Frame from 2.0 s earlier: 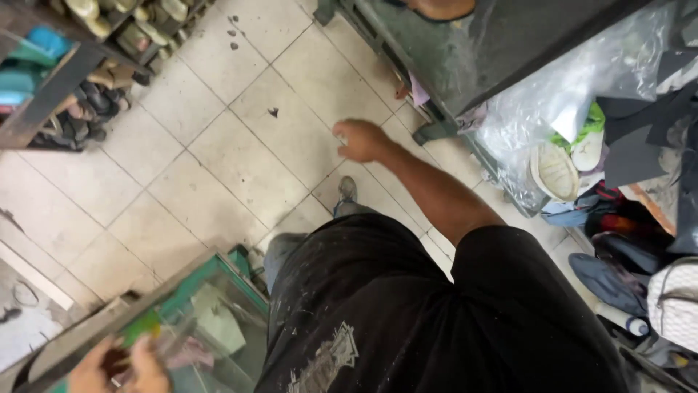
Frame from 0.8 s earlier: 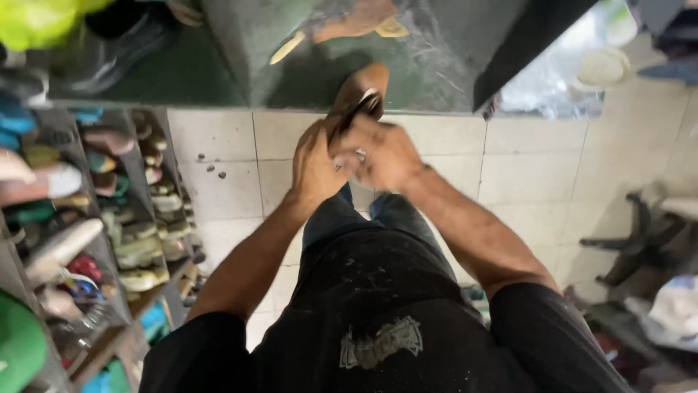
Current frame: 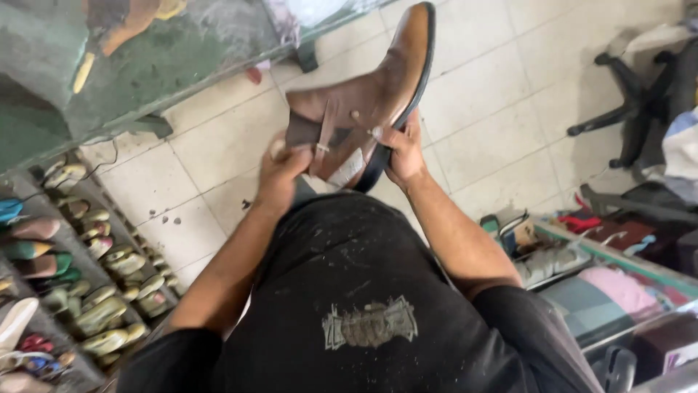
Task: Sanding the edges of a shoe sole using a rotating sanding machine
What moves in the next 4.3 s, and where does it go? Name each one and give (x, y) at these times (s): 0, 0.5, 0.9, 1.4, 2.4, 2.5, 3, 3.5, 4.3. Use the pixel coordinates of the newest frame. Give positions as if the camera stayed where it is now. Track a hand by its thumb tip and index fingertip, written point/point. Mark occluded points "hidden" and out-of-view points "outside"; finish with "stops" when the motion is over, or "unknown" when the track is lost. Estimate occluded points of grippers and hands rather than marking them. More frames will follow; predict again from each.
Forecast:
brown leather boot with black sole: (365, 107) (407, 41) outside outside outside outside outside outside outside
left hand: (296, 143)/(289, 135) (441, 23)/outside outside outside outside outside outside outside outside
right hand: (371, 126)/(391, 88) (430, 44)/outside outside outside outside outside outside outside outside

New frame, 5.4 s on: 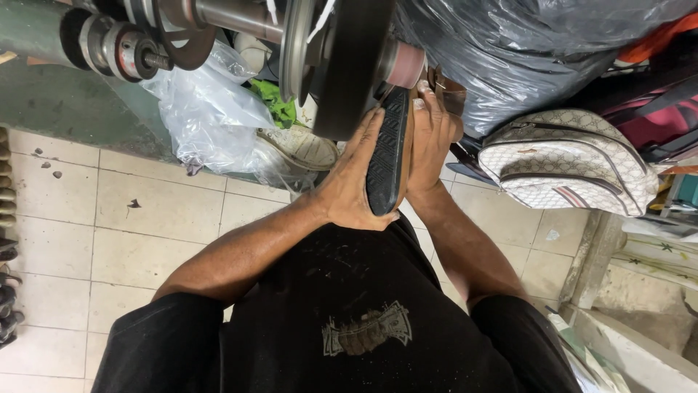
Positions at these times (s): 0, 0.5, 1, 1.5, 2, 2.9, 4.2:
brown leather boot with black sole: (394, 142) (393, 141) (394, 126) (394, 143) (393, 139) (395, 134) (395, 132)
left hand: (397, 221)/(381, 111) (398, 218)/(380, 109) (404, 194)/(381, 92) (399, 222)/(380, 110) (399, 211)/(380, 105) (402, 200)/(382, 101) (409, 202)/(383, 102)
right hand: (409, 115)/(415, 97) (406, 112)/(414, 95) (410, 99)/(413, 86) (405, 116)/(412, 97) (401, 113)/(416, 90) (410, 112)/(417, 82) (377, 167)/(418, 104)

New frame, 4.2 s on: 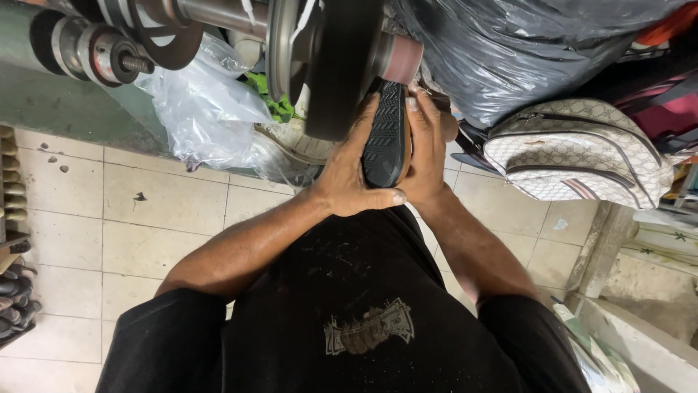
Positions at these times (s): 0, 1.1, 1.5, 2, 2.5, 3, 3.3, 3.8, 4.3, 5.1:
brown leather boot with black sole: (390, 131) (396, 131) (394, 117) (395, 106) (392, 143) (395, 138) (394, 129) (392, 117) (391, 107) (392, 121)
left hand: (404, 205)/(377, 100) (414, 200)/(380, 99) (422, 167)/(388, 87) (433, 138)/(405, 78) (389, 198)/(381, 116) (375, 183)/(376, 116) (374, 168)/(373, 106) (375, 143)/(375, 96) (373, 124)/(378, 86) (375, 155)/(372, 103)
right hand: (373, 166)/(414, 100) (395, 177)/(419, 102) (395, 156)/(413, 81) (378, 121)/(406, 62) (368, 186)/(413, 117) (361, 172)/(417, 111) (361, 165)/(417, 101) (363, 144)/(416, 83) (363, 121)/(410, 64) (362, 152)/(417, 91)

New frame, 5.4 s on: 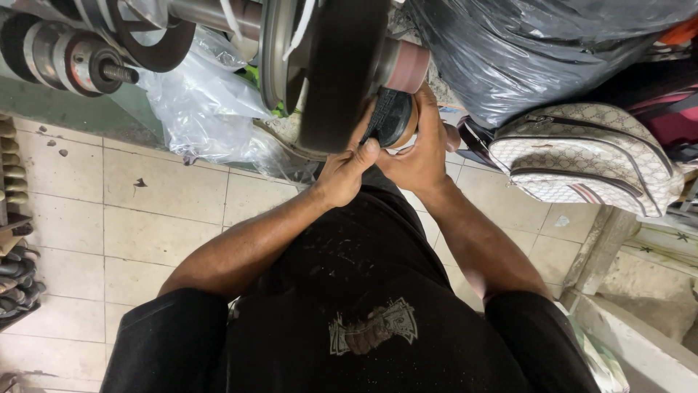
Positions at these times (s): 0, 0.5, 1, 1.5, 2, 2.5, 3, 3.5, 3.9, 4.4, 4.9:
left hand: (379, 141)/(378, 96) (379, 129)/(383, 92) (376, 164)/(373, 110) (376, 144)/(375, 101) (376, 132)/(375, 97) (375, 146)/(373, 107) (373, 149)/(378, 103) (371, 138)/(376, 97) (372, 135)/(376, 98) (373, 135)/(377, 97) (374, 157)/(381, 107)
right hand: (363, 138)/(416, 78) (367, 128)/(413, 72) (364, 162)/(420, 97) (367, 141)/(415, 82) (367, 135)/(412, 75) (364, 149)/(412, 93) (364, 147)/(417, 96) (367, 138)/(412, 86) (366, 135)/(410, 79) (365, 139)/(409, 81) (367, 156)/(422, 100)

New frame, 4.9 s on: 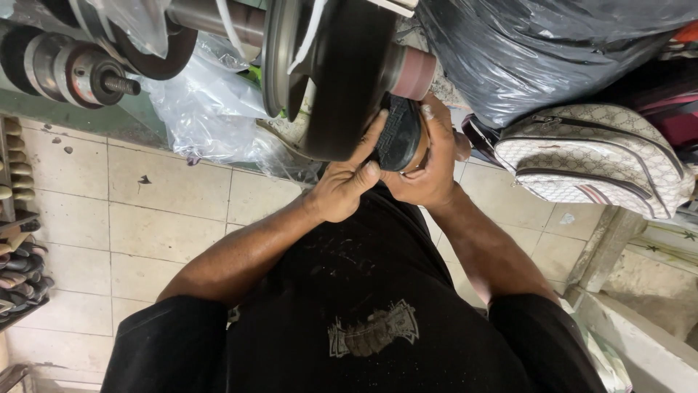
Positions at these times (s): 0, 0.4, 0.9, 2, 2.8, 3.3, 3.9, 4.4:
left hand: (377, 163)/(384, 112) (375, 154)/(382, 105) (377, 146)/(378, 105) (376, 153)/(375, 113) (382, 138)/(376, 105) (381, 153)/(380, 113) (377, 180)/(388, 110) (385, 174)/(386, 117)
right hand: (371, 162)/(426, 106) (371, 152)/(424, 91) (373, 149)/(416, 86) (371, 168)/(408, 98) (374, 153)/(399, 88) (376, 165)/(409, 95) (366, 157)/(420, 111) (364, 145)/(422, 92)

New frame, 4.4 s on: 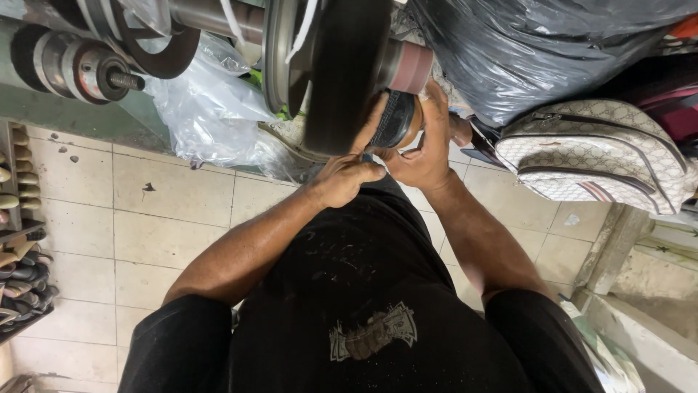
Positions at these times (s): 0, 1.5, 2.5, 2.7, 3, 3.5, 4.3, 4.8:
left hand: (386, 171)/(386, 115) (395, 190)/(391, 108) (398, 178)/(391, 107) (395, 191)/(390, 106) (397, 186)/(391, 104) (396, 178)/(390, 100) stops
right hand: (365, 142)/(421, 87) (375, 148)/(427, 90) (375, 147)/(421, 83) (375, 154)/(426, 88) (377, 150)/(423, 87) (373, 144)/(420, 76) (377, 151)/(429, 87) (376, 143)/(421, 80)

